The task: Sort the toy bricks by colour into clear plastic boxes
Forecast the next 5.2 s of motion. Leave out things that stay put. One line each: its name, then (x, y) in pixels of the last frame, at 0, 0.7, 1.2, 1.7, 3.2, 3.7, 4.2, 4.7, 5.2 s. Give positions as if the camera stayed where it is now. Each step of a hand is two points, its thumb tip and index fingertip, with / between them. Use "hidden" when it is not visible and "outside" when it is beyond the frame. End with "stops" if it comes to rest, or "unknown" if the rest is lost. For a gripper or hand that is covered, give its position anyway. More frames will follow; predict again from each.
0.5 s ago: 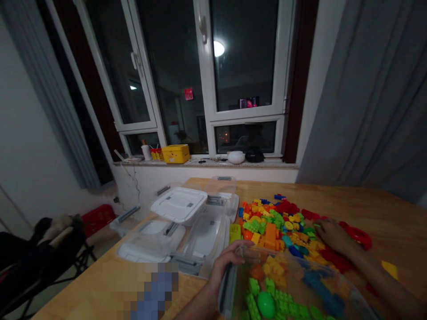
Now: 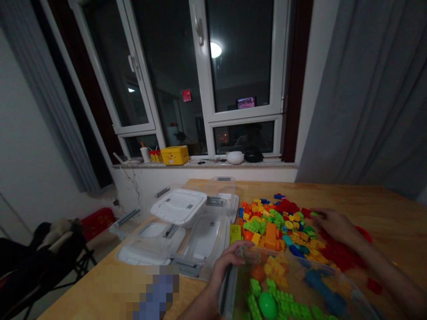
small light green brick: (314, 215) (300, 253) (301, 293) (302, 293) hidden hidden hidden hidden hidden
flat dark green brick: (309, 231) (309, 231) (309, 231) (309, 231) (309, 229) (300, 210) (291, 263) (298, 293) hidden
right hand: (312, 213)/(308, 213) (294, 258)/(286, 248) (305, 303)/(289, 292) (310, 304)/(281, 292) (318, 234)/(312, 233) (307, 209)/(303, 208) (299, 258)/(287, 255) (307, 291)/(298, 289) outside/(310, 312)

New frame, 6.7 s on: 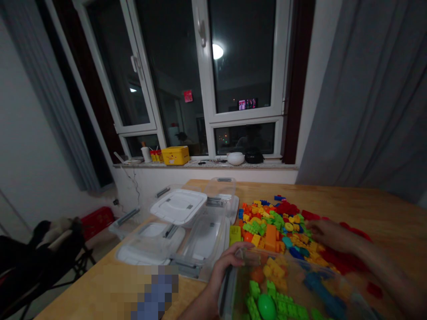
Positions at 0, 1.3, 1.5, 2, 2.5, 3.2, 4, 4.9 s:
light green brick: (299, 219) (299, 219) (299, 219) (300, 219) (302, 218) (285, 267) hidden hidden
right hand: (313, 236)/(314, 239) (310, 235)/(300, 228) (310, 234)/(302, 228) (313, 235)/(308, 232) (306, 216)/(299, 215) (289, 267)/(274, 266) outside (309, 218)/(302, 210)

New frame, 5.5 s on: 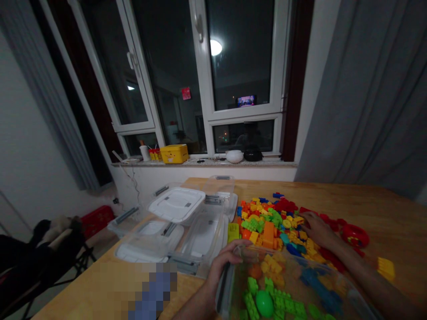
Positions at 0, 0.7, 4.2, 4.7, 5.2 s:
right hand: (302, 224)/(296, 215) (304, 222)/(300, 220) (318, 231)/(321, 232) (313, 231)/(317, 232) (312, 229)/(316, 231)

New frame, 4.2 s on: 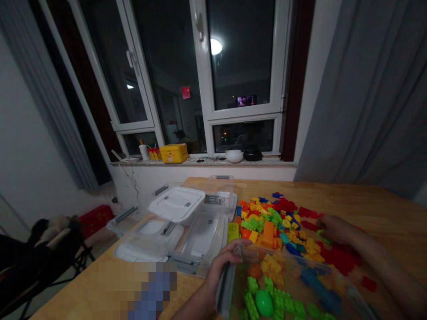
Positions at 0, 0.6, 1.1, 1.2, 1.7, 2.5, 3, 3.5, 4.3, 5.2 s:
long light green brick: (324, 236) (323, 234) (321, 234) (321, 232) (311, 217) (282, 244) (283, 296) (279, 302) (287, 298) (287, 298)
right hand: (317, 231)/(321, 232) (313, 231)/(317, 232) (311, 229)/(315, 230) (312, 230)/(317, 232) (312, 219)/(309, 222) (289, 256)/(275, 242) (292, 307)/(273, 301) (294, 319)/(274, 314) (286, 206)/(282, 205) (296, 218)/(294, 211)

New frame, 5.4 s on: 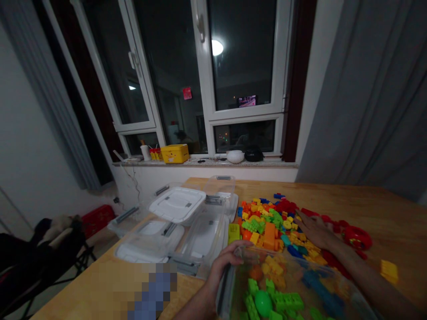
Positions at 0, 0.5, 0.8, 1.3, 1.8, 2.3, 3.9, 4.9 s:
tiny green brick: hidden hidden hidden hidden (311, 223) (302, 203) hidden hidden
right hand: (296, 219)/(296, 212) (297, 219)/(297, 213) (307, 219)/(299, 215) (304, 226)/(306, 223) (311, 224)/(307, 223) (303, 205)/(298, 203) (307, 306)/(292, 301) unknown

